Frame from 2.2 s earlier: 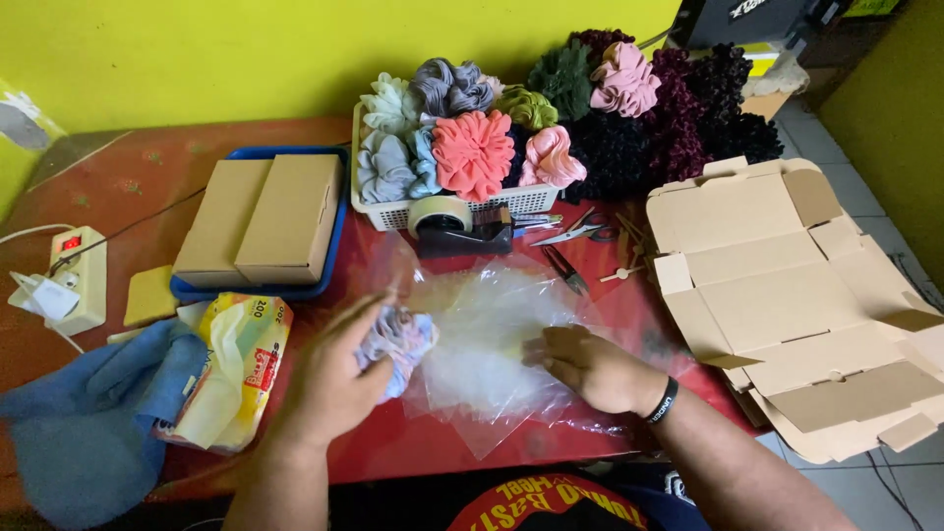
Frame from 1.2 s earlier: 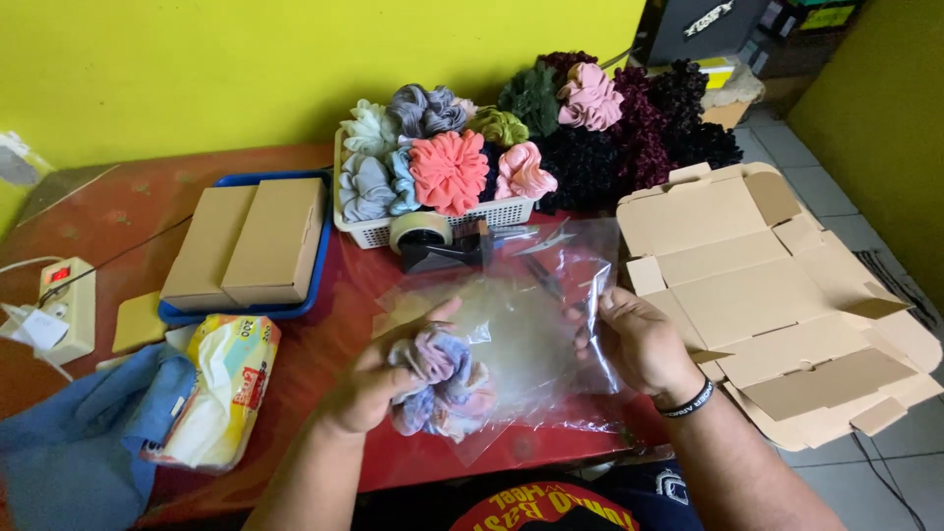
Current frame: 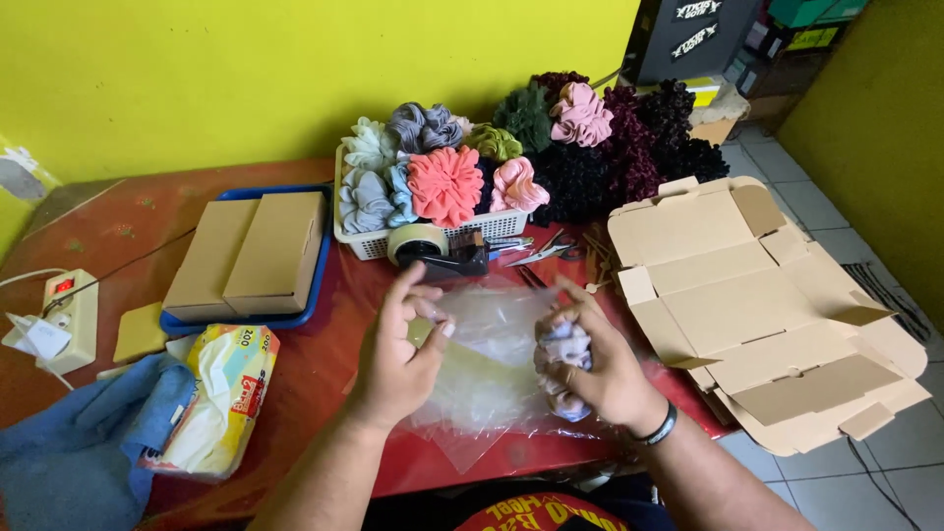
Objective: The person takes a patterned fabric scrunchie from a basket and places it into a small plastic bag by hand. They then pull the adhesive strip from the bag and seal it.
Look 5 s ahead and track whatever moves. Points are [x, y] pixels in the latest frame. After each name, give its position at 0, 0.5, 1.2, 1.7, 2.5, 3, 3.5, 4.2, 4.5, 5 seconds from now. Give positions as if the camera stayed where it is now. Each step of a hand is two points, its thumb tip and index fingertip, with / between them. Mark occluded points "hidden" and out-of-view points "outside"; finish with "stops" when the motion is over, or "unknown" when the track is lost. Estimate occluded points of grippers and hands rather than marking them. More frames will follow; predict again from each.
pastel patterned fabric scrunchie: [565, 364] [556, 369] [577, 459] [578, 442] [538, 423] [550, 412] [542, 415] [530, 394] [509, 373] [512, 352]
small clear plastic bag: [494, 327] [498, 324] [522, 396] [525, 402] [565, 377] [577, 374] [576, 374] [559, 358] [512, 330] [527, 350]
left hand: [441, 325]/[423, 268] [468, 353]/[478, 310] [519, 396]/[507, 386] [486, 377]/[488, 378] [507, 386]/[501, 397] [531, 407]/[526, 408] [522, 398]/[517, 393] [519, 419]/[513, 377] [505, 392]/[491, 379] [496, 365]/[481, 356]
right hand: [547, 366]/[552, 332] [544, 385]/[524, 343] [580, 477]/[534, 427] [574, 460]/[537, 392] [537, 433]/[516, 385] [549, 392]/[559, 377] [553, 379]/[545, 354] [539, 367]/[550, 365] [522, 381]/[532, 384] [507, 404]/[521, 406]

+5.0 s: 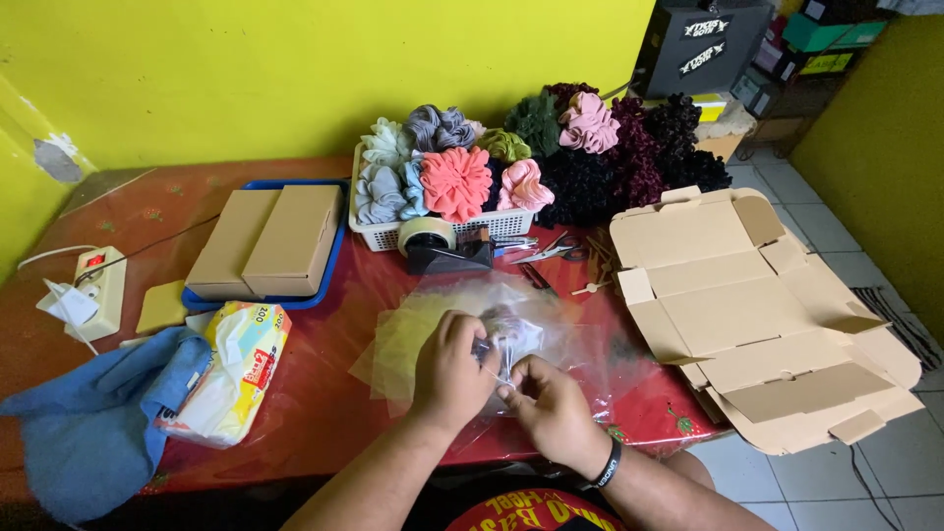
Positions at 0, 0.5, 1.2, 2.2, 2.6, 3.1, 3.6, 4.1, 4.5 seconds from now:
pastel patterned fabric scrunchie: [509, 338] [508, 328] [540, 433] [521, 463] [528, 428] [506, 412] [493, 404] [500, 407] [513, 422]
small clear plastic bag: [524, 336] [511, 332] [535, 411] [524, 436] [528, 401] [506, 386] [494, 379] [499, 382] [513, 400]
left hand: [493, 350]/[479, 339] [453, 328]/[460, 321] [504, 403]/[507, 348] [494, 449]/[506, 412] [501, 433]/[501, 391] [459, 386]/[481, 382] [447, 377]/[467, 373] [458, 377]/[480, 379] [485, 376]/[481, 323]
right hand: [502, 388]/[516, 390] [556, 349]/[560, 321] [537, 383]/[559, 372] [604, 392]/[592, 369] [561, 367]/[552, 372] [555, 377]/[541, 345] [522, 403]/[521, 352] [528, 376]/[533, 371] [528, 375]/[521, 382]

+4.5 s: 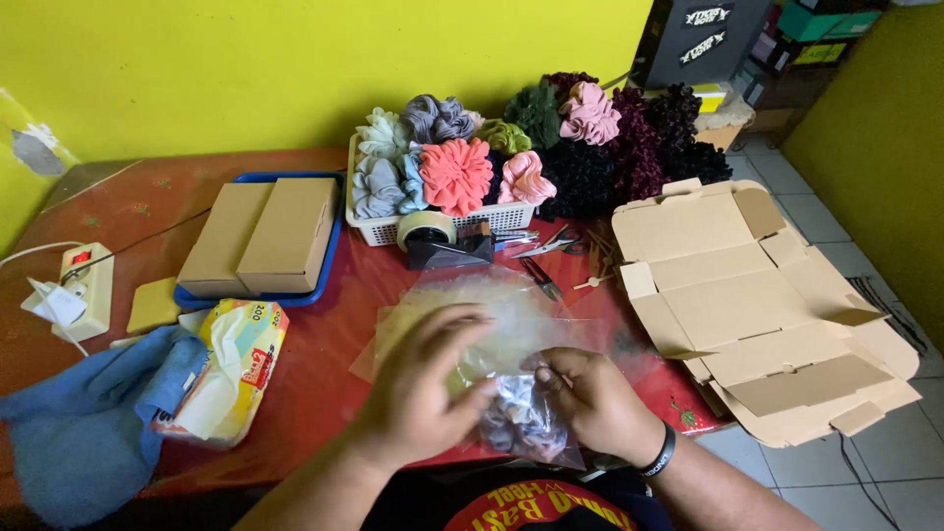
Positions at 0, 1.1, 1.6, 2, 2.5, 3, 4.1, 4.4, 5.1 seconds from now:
pastel patterned fabric scrunchie: [522, 420] [529, 357] [500, 437] [505, 404] [510, 397] [512, 380] [503, 391] [493, 376] [487, 360]
small clear plastic bag: [522, 398] [518, 331] [498, 412] [508, 379] [510, 377] [511, 365] [502, 372] [493, 357] [487, 344]
left hand: [498, 377]/[493, 323] [521, 432]/[508, 318] [471, 432]/[504, 382] [467, 377]/[480, 363] [457, 367]/[475, 366] [458, 350]/[469, 351] [468, 340]/[479, 330] [449, 311]/[458, 313] [444, 301]/[446, 298]
right hand: [538, 373]/[529, 380] [536, 385]/[541, 331] [543, 388]/[540, 362] [553, 370]/[555, 375] [548, 370]/[541, 375] [560, 351]/[550, 367] [534, 326]/[532, 328] [531, 310]/[527, 316] [527, 293]/[522, 290]

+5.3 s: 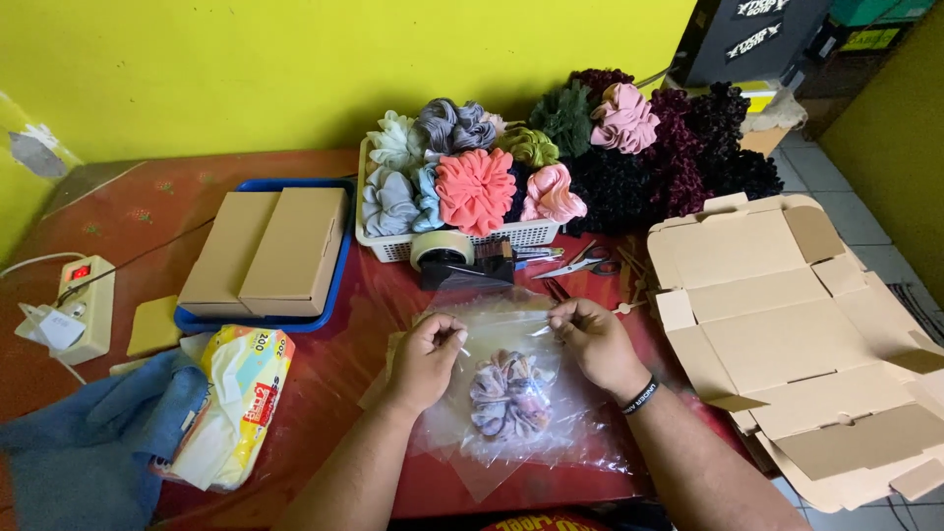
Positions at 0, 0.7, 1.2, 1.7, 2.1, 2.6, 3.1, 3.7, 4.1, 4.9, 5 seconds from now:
pastel patterned fabric scrunchie: [510, 394] [508, 401] [506, 399] [506, 400] [512, 404] [515, 406] [506, 413] [509, 414] [518, 419] [499, 410] [497, 410]
small clear plastic bag: [510, 378] [508, 385] [506, 383] [506, 385] [512, 396] [514, 400] [509, 407] [509, 410] [515, 418] [502, 410] [500, 410]
left hand: [461, 332]/[462, 328] [459, 336]/[463, 331] [458, 343]/[465, 339] [464, 343]/[462, 332] [459, 356]/[463, 351] [457, 360]/[463, 359] [457, 362]/[469, 366] [470, 368]/[475, 353] [514, 377]/[523, 354] [494, 355]/[497, 364] [493, 355]/[496, 361]
right hand: [554, 323]/[548, 319] [553, 324]/[549, 318] [556, 330]/[554, 334] [550, 336]/[552, 323] [556, 345]/[554, 337] [559, 351]/[554, 351] [561, 366]/[556, 371] [550, 368]/[543, 358] [537, 374]/[536, 370] [545, 296]/[537, 297] [529, 263]/[525, 259]

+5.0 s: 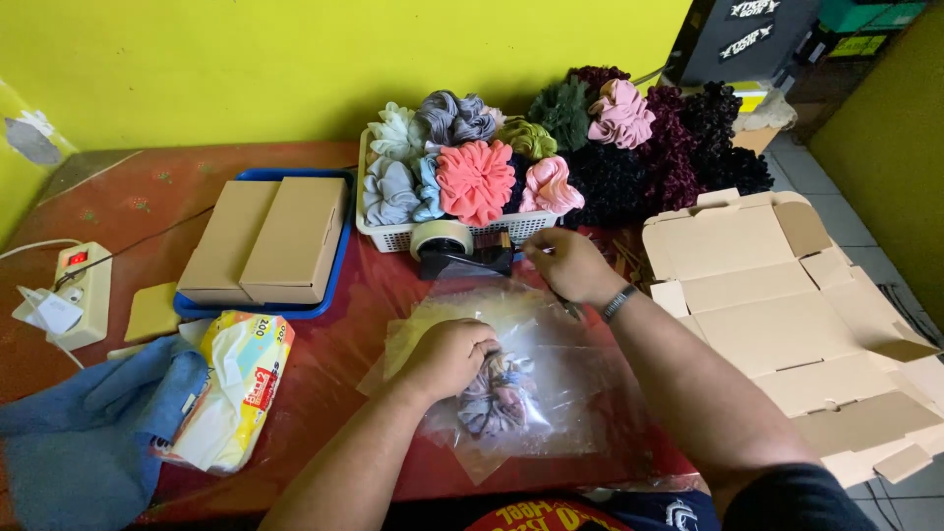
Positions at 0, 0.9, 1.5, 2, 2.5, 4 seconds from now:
right hand: [528, 252]/[523, 249] [485, 220]/[498, 226] [492, 224]/[497, 222] [497, 221]/[502, 214] [507, 227]/[514, 222] [514, 223]/[514, 236]

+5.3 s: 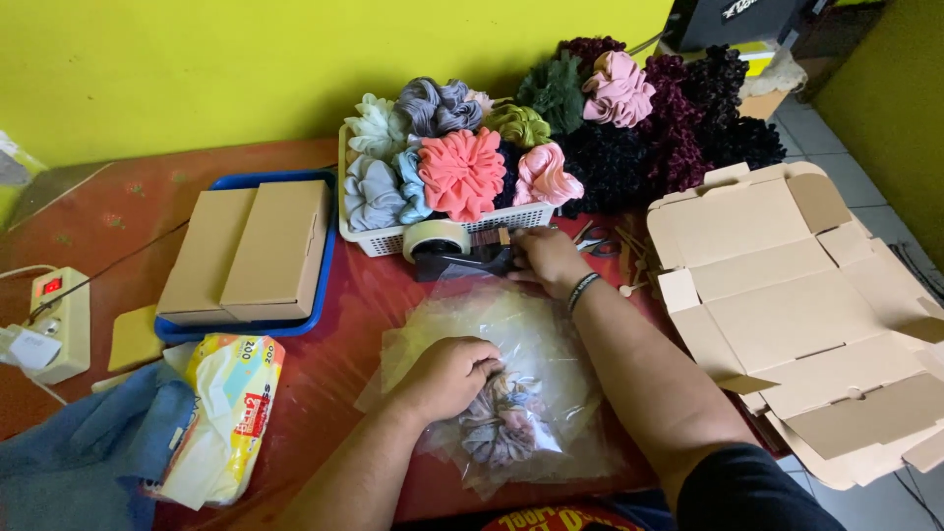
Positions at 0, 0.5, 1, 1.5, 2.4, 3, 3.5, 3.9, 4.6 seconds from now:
pastel patterned fabric scrunchie: [501, 417] [508, 412] [505, 413] [505, 399] [510, 393] [509, 371] [507, 384] [515, 384] [521, 384]
small clear plastic bag: [506, 417] [511, 412] [508, 413] [507, 401] [512, 392] [512, 369] [508, 377] [515, 379] [521, 379]
piece of clear tape: [516, 240] [519, 300] [516, 329] [521, 321] [545, 306] [552, 306] [512, 315] [518, 315] [522, 317]
left hand: [494, 362]/[501, 369] [491, 359]/[497, 366] [481, 362]/[493, 361] [479, 354]/[482, 347] [478, 346]/[486, 344] [474, 329]/[483, 329] [496, 344]/[495, 316] [505, 337]/[501, 321] [502, 340]/[503, 316]
right hand: [520, 226]/[513, 231] [517, 311]/[509, 290] [516, 350]/[506, 308] [525, 333]/[522, 302] [550, 317]/[550, 296] [545, 332]/[559, 288] [511, 345]/[538, 309] [514, 341]/[541, 306] [514, 340]/[540, 300]

